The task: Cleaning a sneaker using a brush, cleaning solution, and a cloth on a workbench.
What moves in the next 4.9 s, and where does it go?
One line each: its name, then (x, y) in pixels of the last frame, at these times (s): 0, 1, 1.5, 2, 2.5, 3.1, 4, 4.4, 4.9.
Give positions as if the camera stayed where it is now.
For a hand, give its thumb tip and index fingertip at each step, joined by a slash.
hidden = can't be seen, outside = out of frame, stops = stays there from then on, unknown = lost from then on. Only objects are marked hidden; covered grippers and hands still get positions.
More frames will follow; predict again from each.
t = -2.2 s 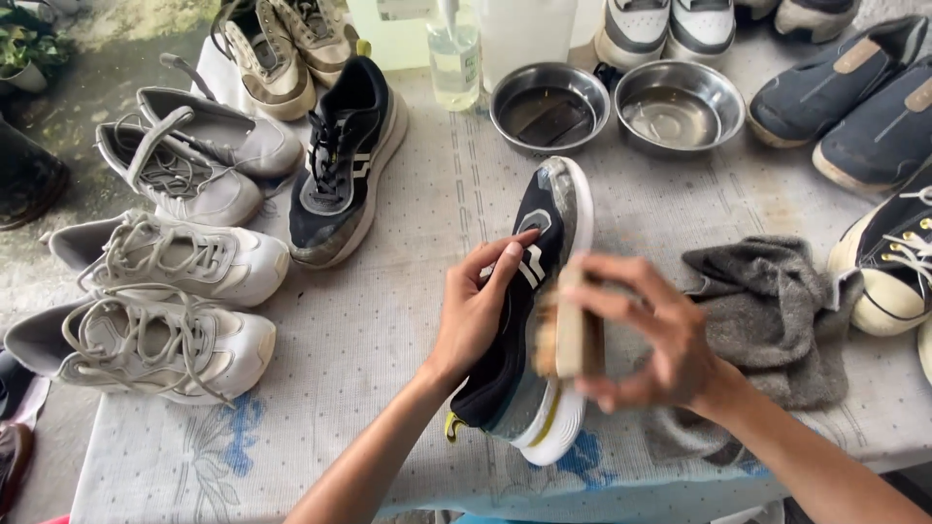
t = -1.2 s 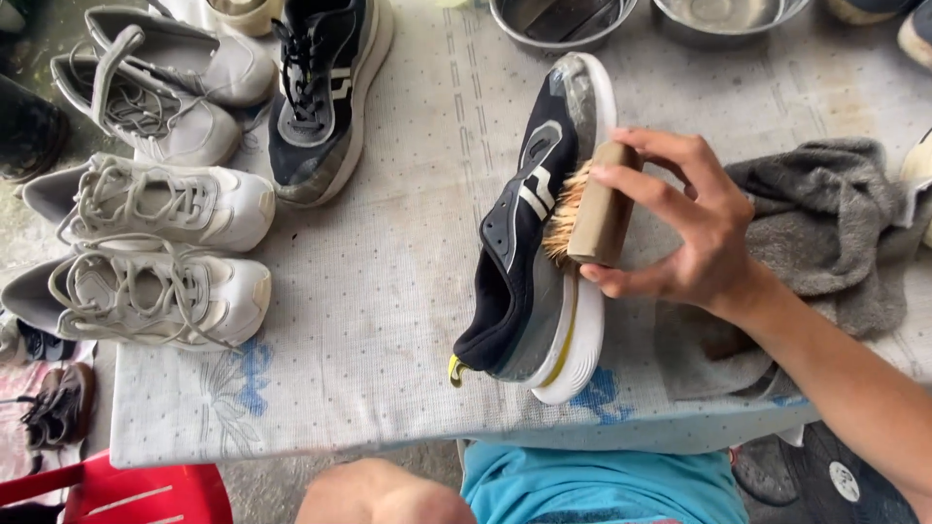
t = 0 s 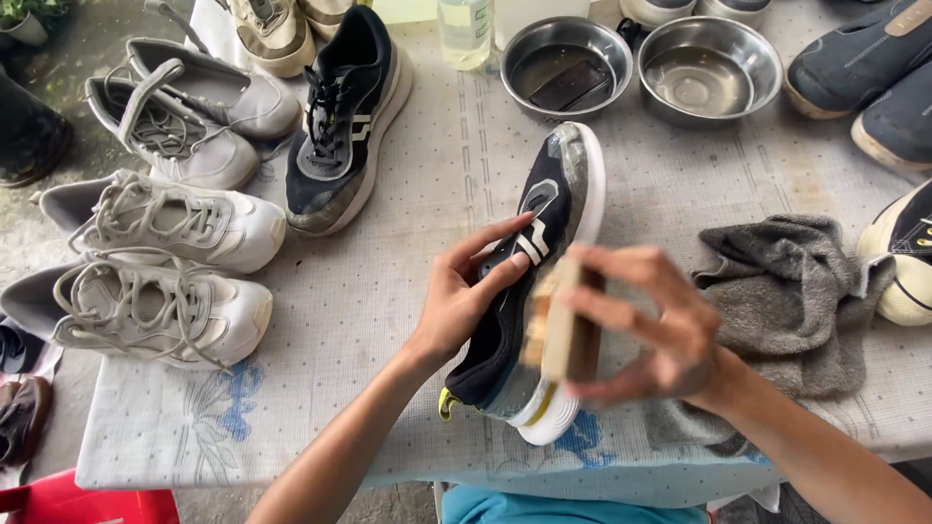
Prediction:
black sneaker with white sole and yellow heel tab: (530, 288) (533, 294) (528, 295) (533, 298) (529, 296) (521, 298) (521, 321) (528, 325) (534, 326)
wooden scrub brush: (566, 320) (594, 241) (577, 280) (619, 196) (598, 207) (597, 186) (633, 176) (618, 207) (641, 168)
left hand: (525, 259)/(532, 220) (521, 250)/(539, 219) (519, 252)/(538, 221) (523, 252)/(541, 221) (522, 254)/(536, 215) (506, 244)/(525, 196) (519, 267)/(548, 240) (529, 274)/(556, 258) (535, 283)/(558, 252)
right hand: (556, 384)/(575, 297) (562, 297)/(602, 209) (566, 353)/(582, 256) (596, 255)/(639, 163) (587, 263)/(603, 182) (589, 256)/(603, 155) (614, 218)/(645, 145) (603, 266)/(610, 175) (616, 216)/(637, 135)

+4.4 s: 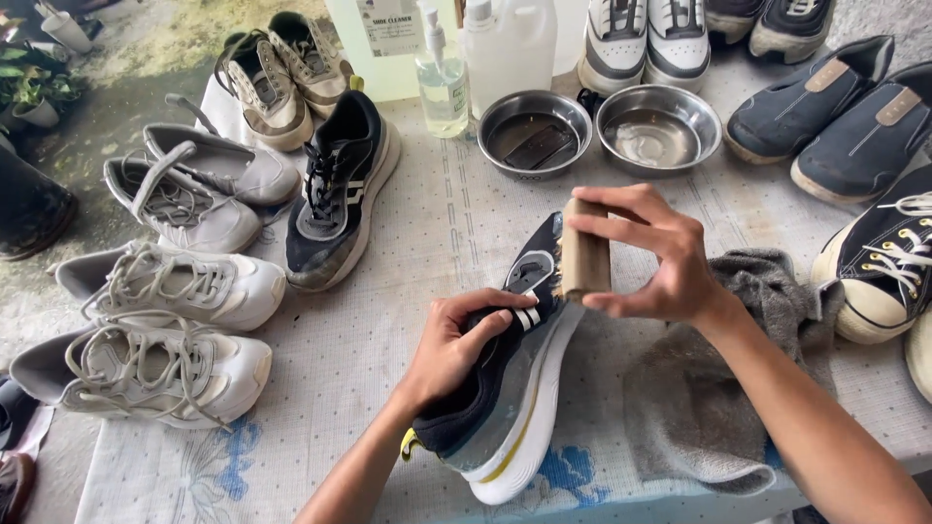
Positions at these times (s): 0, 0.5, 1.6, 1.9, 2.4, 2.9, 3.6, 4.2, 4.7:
black sneaker with white sole and yellow heel tab: (510, 361) (516, 363) (518, 361) (519, 360) (515, 359) (519, 359) (524, 364) (525, 363) (535, 366)
wooden scrub brush: (582, 250) (599, 216) (601, 251) (597, 272) (604, 260) (601, 249) (590, 207) (573, 208) (575, 201)
left hand: (509, 315)/(533, 299) (516, 323)/(535, 294) (513, 325)/(539, 268) (512, 325)/(540, 270) (512, 327)/(537, 270) (512, 325)/(538, 270) (515, 328)/(542, 272) (517, 328)/(542, 271) (539, 342)/(550, 263)
right hand: (574, 304)/(573, 223) (582, 258)/(593, 189) (591, 310)/(599, 230) (574, 330)/(598, 254) (582, 311)/(607, 244) (594, 299)/(606, 214) (596, 230)/(581, 174) (577, 232)/(555, 181) (569, 230)/(558, 180)

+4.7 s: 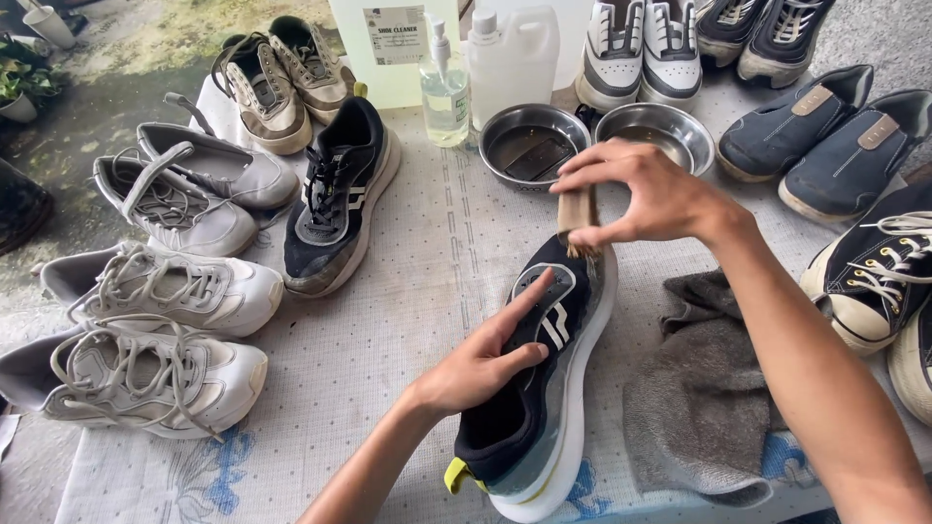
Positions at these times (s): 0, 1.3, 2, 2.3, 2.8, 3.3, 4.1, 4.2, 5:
black sneaker with white sole and yellow heel tab: (539, 376) (546, 366) (546, 366) (546, 367) (546, 362) (545, 364) (540, 366) (537, 365) (496, 355)
wooden scrub brush: (578, 213) (588, 198) (599, 194) (589, 213) (588, 197) (567, 208) (600, 202) (599, 214) (580, 198)
left hand: (543, 351)/(554, 273) (553, 353)/(562, 279) (552, 353)/(561, 280) (553, 351)/(562, 278) (550, 352)/(560, 280) (551, 351)/(559, 279) (542, 351)/(552, 278) (534, 348)/(548, 273) (479, 313)/(504, 250)
right hand: (572, 241)/(561, 192) (562, 237)/(574, 183) (568, 227)/(593, 166) (564, 245)/(578, 195) (591, 187)/(575, 185) (551, 213)/(551, 195) (607, 201)/(582, 187) (602, 230)/(591, 189) (569, 228)/(568, 185)

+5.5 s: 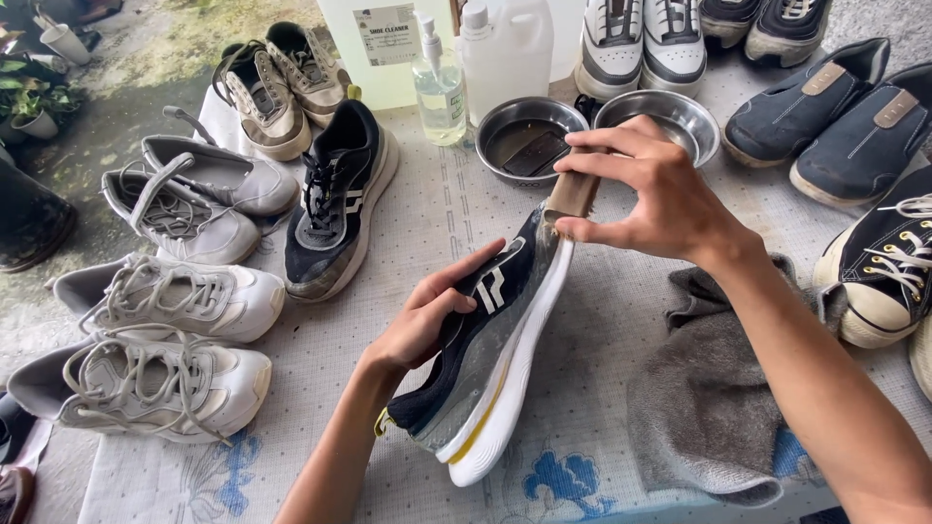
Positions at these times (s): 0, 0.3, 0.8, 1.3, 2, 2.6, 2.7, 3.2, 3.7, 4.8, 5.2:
wooden scrub brush: (574, 186) (580, 184) (570, 231) (553, 266) (584, 244) (572, 276) (551, 296) (545, 305) (507, 361) (549, 318) (537, 340)
left hand: (469, 304)/(498, 242) (479, 307)/(510, 250) (479, 311)/(510, 248) (480, 312)/(512, 251) (484, 311)/(519, 253) (476, 310)/(514, 253) (479, 309)/(516, 255) (480, 291)/(503, 248) (488, 296)/(507, 248) stops
right hand: (559, 226)/(561, 170) (553, 228)/(552, 157) (542, 275)/(550, 220) (533, 319)/(543, 259) (550, 289)/(578, 219) (533, 322)/(569, 257) (516, 345)/(548, 276) (509, 348)/(542, 286) (489, 426)/(501, 343) (518, 365)/(536, 299) (518, 398)/(529, 327)

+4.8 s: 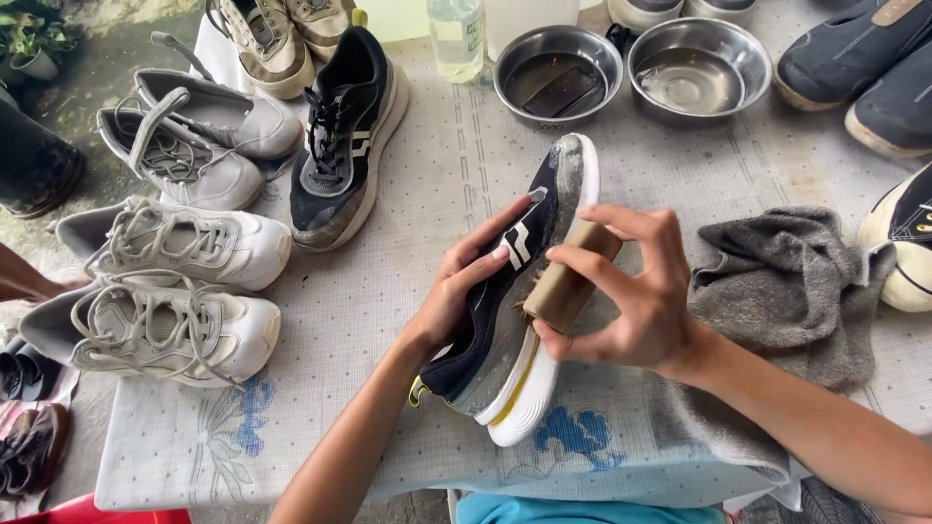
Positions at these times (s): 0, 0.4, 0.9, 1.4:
wooden scrub brush: (569, 274) (556, 297) (647, 43) (527, 51)
right hand: (534, 322)/(556, 253) (533, 357)/(548, 282) (635, 52)/(663, 3) (501, 74)/(527, 36)

